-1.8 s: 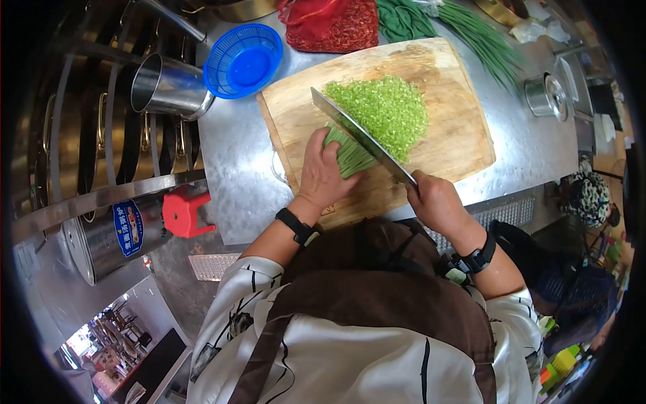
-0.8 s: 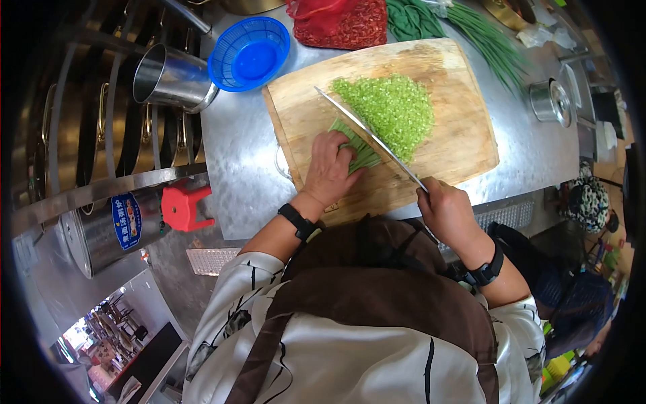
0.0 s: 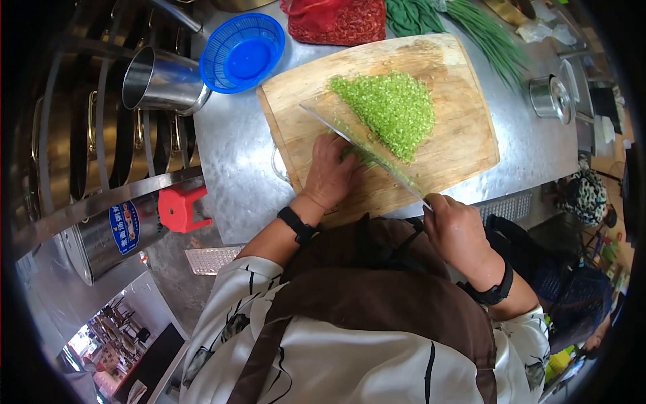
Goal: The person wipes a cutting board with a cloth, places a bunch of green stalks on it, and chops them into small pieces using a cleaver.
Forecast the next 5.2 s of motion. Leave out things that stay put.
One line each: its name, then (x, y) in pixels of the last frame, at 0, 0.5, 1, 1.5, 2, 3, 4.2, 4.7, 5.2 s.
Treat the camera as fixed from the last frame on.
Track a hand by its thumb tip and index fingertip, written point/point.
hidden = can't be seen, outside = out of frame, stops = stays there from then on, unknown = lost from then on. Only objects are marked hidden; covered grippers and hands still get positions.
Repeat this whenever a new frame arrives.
steel cleaver: (361, 151) (360, 137) (355, 129) (352, 135) (353, 132) (358, 117) (360, 117) (359, 118) (352, 122)
left hand: (361, 169)/(355, 159) (359, 168)/(353, 159) (361, 171)/(353, 160) (360, 169)/(352, 156) (363, 170)/(350, 160) (317, 127)/(308, 115) (378, 194)/(360, 141) (366, 171)/(352, 145) (362, 176)/(351, 163)
right hand: (427, 215)/(435, 209) (420, 205)/(427, 202) (420, 200)/(427, 198) (415, 198)/(420, 198) (419, 196)/(427, 197) (405, 178)/(412, 179) (404, 174)/(411, 174) (403, 174)/(411, 174) (399, 179)/(409, 182)

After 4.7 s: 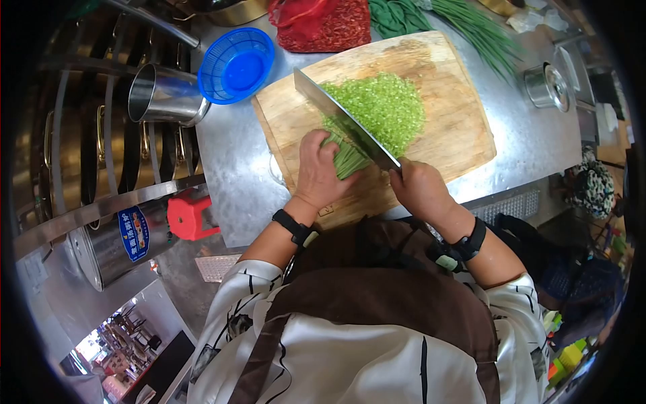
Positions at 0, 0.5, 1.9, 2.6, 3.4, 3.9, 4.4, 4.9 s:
steel cleaver: (345, 120) (338, 125) (335, 135) (339, 133) (344, 152) (347, 157) (330, 136) (346, 157)
left hand: (357, 171)/(339, 146) (353, 176)/(340, 164) (351, 176)/(336, 174) (350, 173)/(337, 171) (349, 170)/(338, 167) (350, 166)/(343, 161) (348, 169)/(337, 169) (349, 170)/(337, 170)
right hand: (392, 172)/(400, 172) (387, 177)/(398, 179) (393, 180)/(403, 180) (399, 188)/(409, 190) (417, 209)/(421, 209) (420, 211)/(422, 205) (390, 181)/(394, 178) (417, 214)/(421, 209)

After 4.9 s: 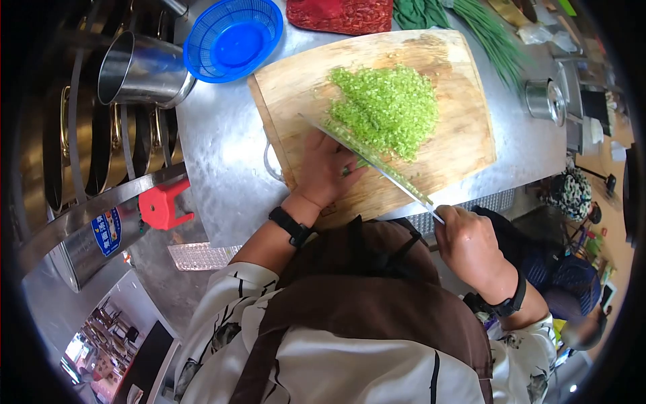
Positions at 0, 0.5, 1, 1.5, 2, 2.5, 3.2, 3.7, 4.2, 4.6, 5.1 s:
steel cleaver: (365, 158) (346, 128) (344, 140) (358, 157) (348, 134) (342, 129) (335, 123) (350, 152) (342, 129) (345, 146) (349, 155)
left hand: (360, 169)/(349, 169) (360, 172)/(349, 172) (360, 169)/(349, 169) (357, 170)/(348, 171) (356, 174)/(348, 171) (357, 174)/(348, 173) (360, 184)/(348, 171) (355, 174)/(346, 170) stops
right hand: (439, 226)/(443, 221) (405, 183)/(413, 181) (410, 199)/(416, 200) (430, 218)/(436, 216) (411, 199)/(420, 199) (397, 186)/(406, 188) (391, 181)/(398, 180) (420, 219)/(428, 216) (399, 187)/(408, 188) (407, 211)/(414, 211) (419, 219)/(427, 218)

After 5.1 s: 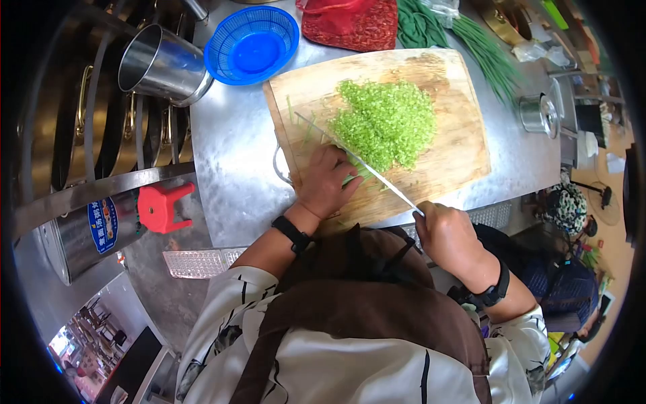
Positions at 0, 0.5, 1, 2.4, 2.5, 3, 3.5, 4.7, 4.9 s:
steel cleaver: (355, 158) (352, 140) (340, 138) (374, 143) (369, 140) (368, 144) (361, 129) (359, 130) (367, 147)
bunch of green stalks: (357, 173) (356, 178) (356, 172) (368, 161) stops
left hand: (357, 178)/(351, 174) (361, 188)/(353, 174) (358, 182)/(352, 176) (371, 167)/(366, 164) stops
right hand: (419, 217)/(426, 217) (403, 200)/(410, 200) (392, 192)/(400, 193) (428, 203)/(436, 205) (420, 199)/(428, 202) (424, 204)/(432, 205) (413, 187)/(421, 191) (407, 186)/(415, 190) (419, 202)/(427, 205)

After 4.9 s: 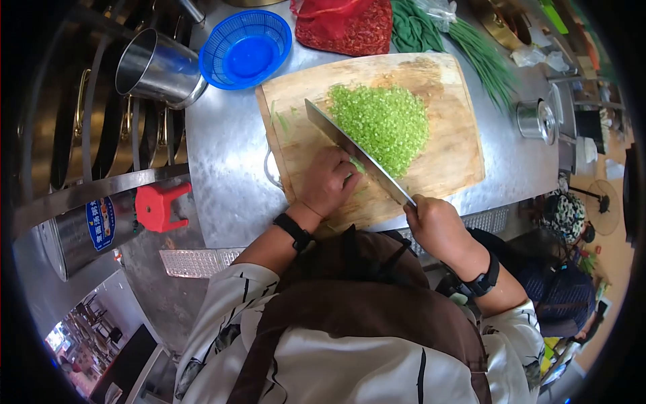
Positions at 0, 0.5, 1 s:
steel cleaver: (356, 153) (353, 127) (352, 128)
left hand: (357, 176)/(352, 172) (337, 163)/(331, 152) (298, 122)/(279, 109)
right hand: (407, 209)/(415, 211) (392, 189)/(400, 191) (392, 189)/(400, 192)

